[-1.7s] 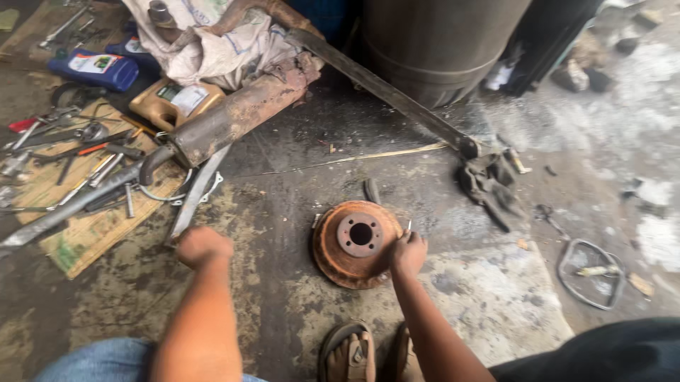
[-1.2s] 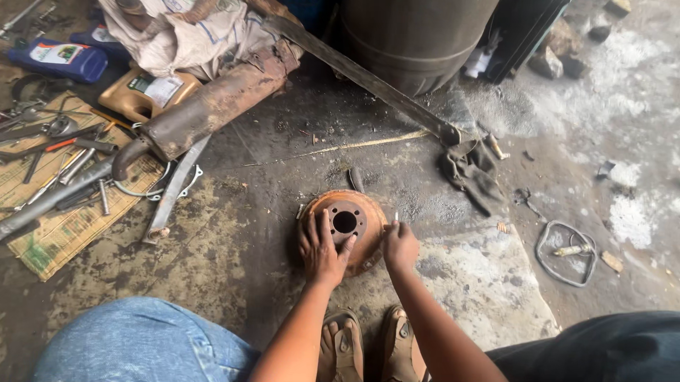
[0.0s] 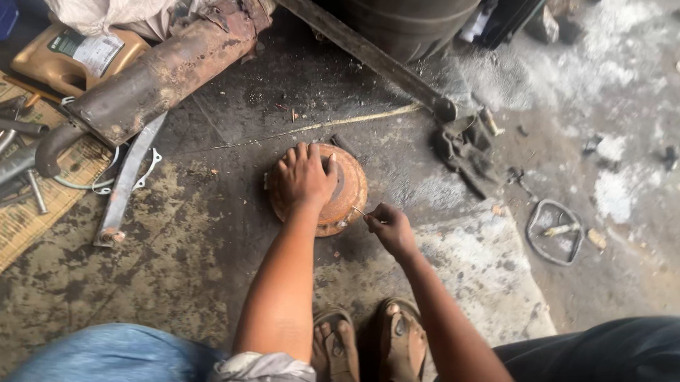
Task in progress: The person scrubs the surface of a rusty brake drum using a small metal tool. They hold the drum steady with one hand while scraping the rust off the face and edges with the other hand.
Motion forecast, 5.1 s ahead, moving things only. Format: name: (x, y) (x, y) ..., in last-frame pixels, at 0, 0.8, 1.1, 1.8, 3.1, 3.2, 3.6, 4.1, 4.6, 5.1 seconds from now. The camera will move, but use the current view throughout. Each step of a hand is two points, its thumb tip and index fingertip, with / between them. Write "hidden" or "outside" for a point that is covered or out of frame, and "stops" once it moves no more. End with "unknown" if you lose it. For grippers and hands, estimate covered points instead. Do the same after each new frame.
rusty brake drum: (318, 189) (321, 186) (321, 185) (320, 184) (313, 187) (315, 192) (318, 213) (300, 194) stops
small green-handled screwdriver: (368, 216) (363, 221) (361, 223) (361, 220) (395, 178) (390, 184) (395, 192) (358, 209) (340, 225) (329, 230)
left hand: (333, 158)/(312, 143) (329, 157)/(314, 151) (331, 155)/(316, 148) (330, 154)/(314, 148) (351, 186)/(300, 152) (350, 189)/(303, 156) (349, 233)/(320, 179) (323, 186)/(316, 156) (314, 168)/(310, 149) (314, 168)/(311, 152)
right hand: (367, 218)/(371, 222) (362, 218)/(368, 225) (359, 220)/(366, 227) (360, 217)/(367, 224) (398, 180)/(399, 188) (391, 184)/(392, 187) (394, 192)/(395, 199) (353, 209)/(357, 206) (340, 221)/(340, 221) (329, 229)/(331, 238)

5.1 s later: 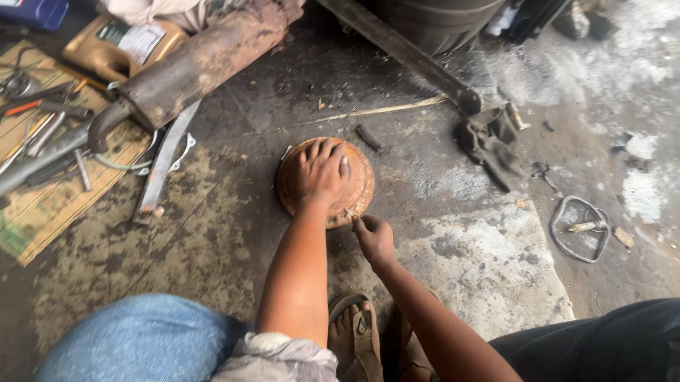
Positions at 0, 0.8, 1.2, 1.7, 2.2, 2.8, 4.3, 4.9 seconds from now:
small green-handled screwdriver: (355, 220) (354, 218) (342, 223) (348, 220) (348, 221) (357, 219) (379, 187) (369, 200)
right hand: (355, 218)/(356, 228) (357, 214)/(354, 229) (343, 219)/(339, 234) (348, 219)/(346, 232) (349, 217)/(351, 221) (355, 215)/(357, 220) (379, 183)/(397, 199) (368, 198)/(388, 213)

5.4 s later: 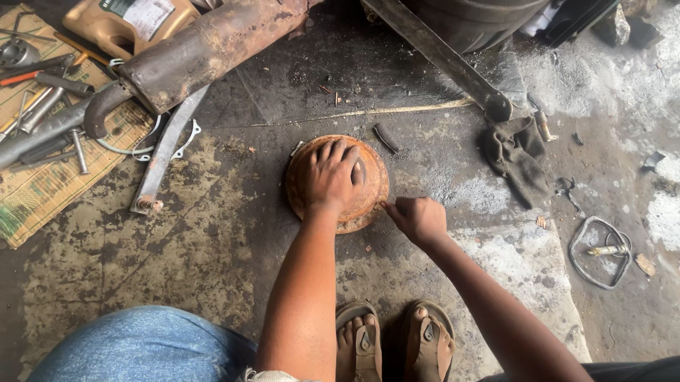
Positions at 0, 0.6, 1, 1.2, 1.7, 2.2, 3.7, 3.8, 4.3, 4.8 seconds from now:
small green-handled screwdriver: (385, 205) (380, 206) (378, 205) (383, 212) (388, 199) (383, 201) (385, 194) (388, 185) (378, 164) (384, 176)
right hand: (384, 205)/(406, 220) (376, 204)/(396, 223) (376, 206)/(392, 226) (376, 206)/(396, 225) (386, 200)/(408, 219) (382, 195)/(402, 208) (384, 185)/(398, 198) (385, 185)/(401, 204) (376, 166)/(390, 181) (382, 174)/(387, 184)

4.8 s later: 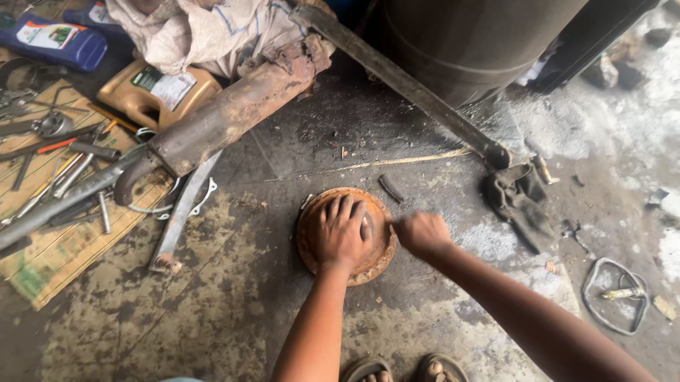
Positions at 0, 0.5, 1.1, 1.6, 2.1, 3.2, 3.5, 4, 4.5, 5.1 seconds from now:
rusty brake drum: (346, 236) (346, 231) (346, 230) (347, 237) (308, 235) (339, 242) (348, 240) (350, 230) (349, 232) (346, 227)
small green-handled screwdriver: (392, 224) (391, 221) (390, 224) (389, 229) (383, 230) (407, 230) (406, 245) (415, 239) (394, 212) (388, 215)
left hand: (362, 223)/(361, 203) (365, 219)/(363, 201) (360, 223)/(354, 209) (361, 230)/(356, 212) (330, 248)/(316, 222) (334, 211)/(334, 201) (343, 212)/(342, 202) (344, 206)/(340, 191) (343, 209)/(340, 193) (340, 209)/(334, 191)
right hand: (391, 223)/(395, 232) (387, 221)/(395, 228) (388, 221)/(402, 238) (389, 227)/(399, 237) (379, 233)/(378, 234) (406, 233)/(402, 230) (402, 250)/(403, 236) (422, 218)/(410, 223) (426, 176)/(424, 194) (422, 168)/(421, 195)

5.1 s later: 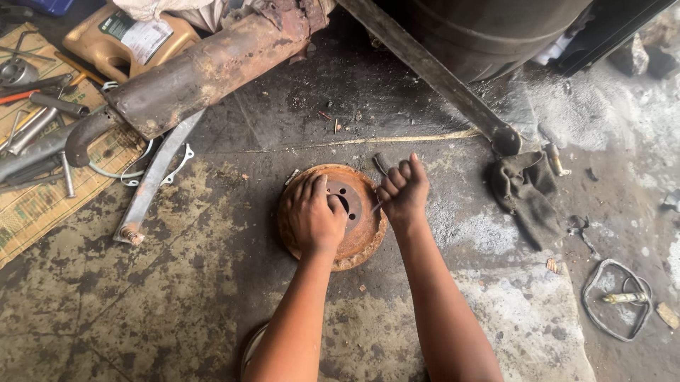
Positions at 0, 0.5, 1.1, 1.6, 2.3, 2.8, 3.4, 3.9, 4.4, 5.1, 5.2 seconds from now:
rusty brake drum: (333, 215) (332, 218) (332, 219) (332, 223) (332, 223) (333, 221) (332, 222) (330, 226) (328, 221) (328, 226) (330, 231)
small green-handled screwdriver: (379, 205) (384, 212) (399, 230) (386, 223) (379, 221) (378, 219) (376, 212) (372, 218) (373, 199) (368, 198) (374, 211)
left hand: (328, 196)/(322, 175) (327, 197)/(323, 176) (327, 197)/(323, 178) (331, 200)/(326, 181) (331, 200)/(326, 184) (331, 198)/(326, 180) (334, 201)/(327, 180) (341, 201)/(331, 184) (340, 198)/(331, 184) (342, 204)/(334, 189) (340, 203)/(331, 185)
right hand: (420, 156)/(417, 185) (422, 166)/(415, 192) (404, 229)/(400, 231) (387, 242)/(387, 221) (383, 231)/(377, 214) (380, 229)/(378, 213) (380, 219)/(375, 206) (374, 213)/(373, 206) (377, 214)/(374, 206) (375, 212)/(371, 201) (376, 209)/(370, 200)

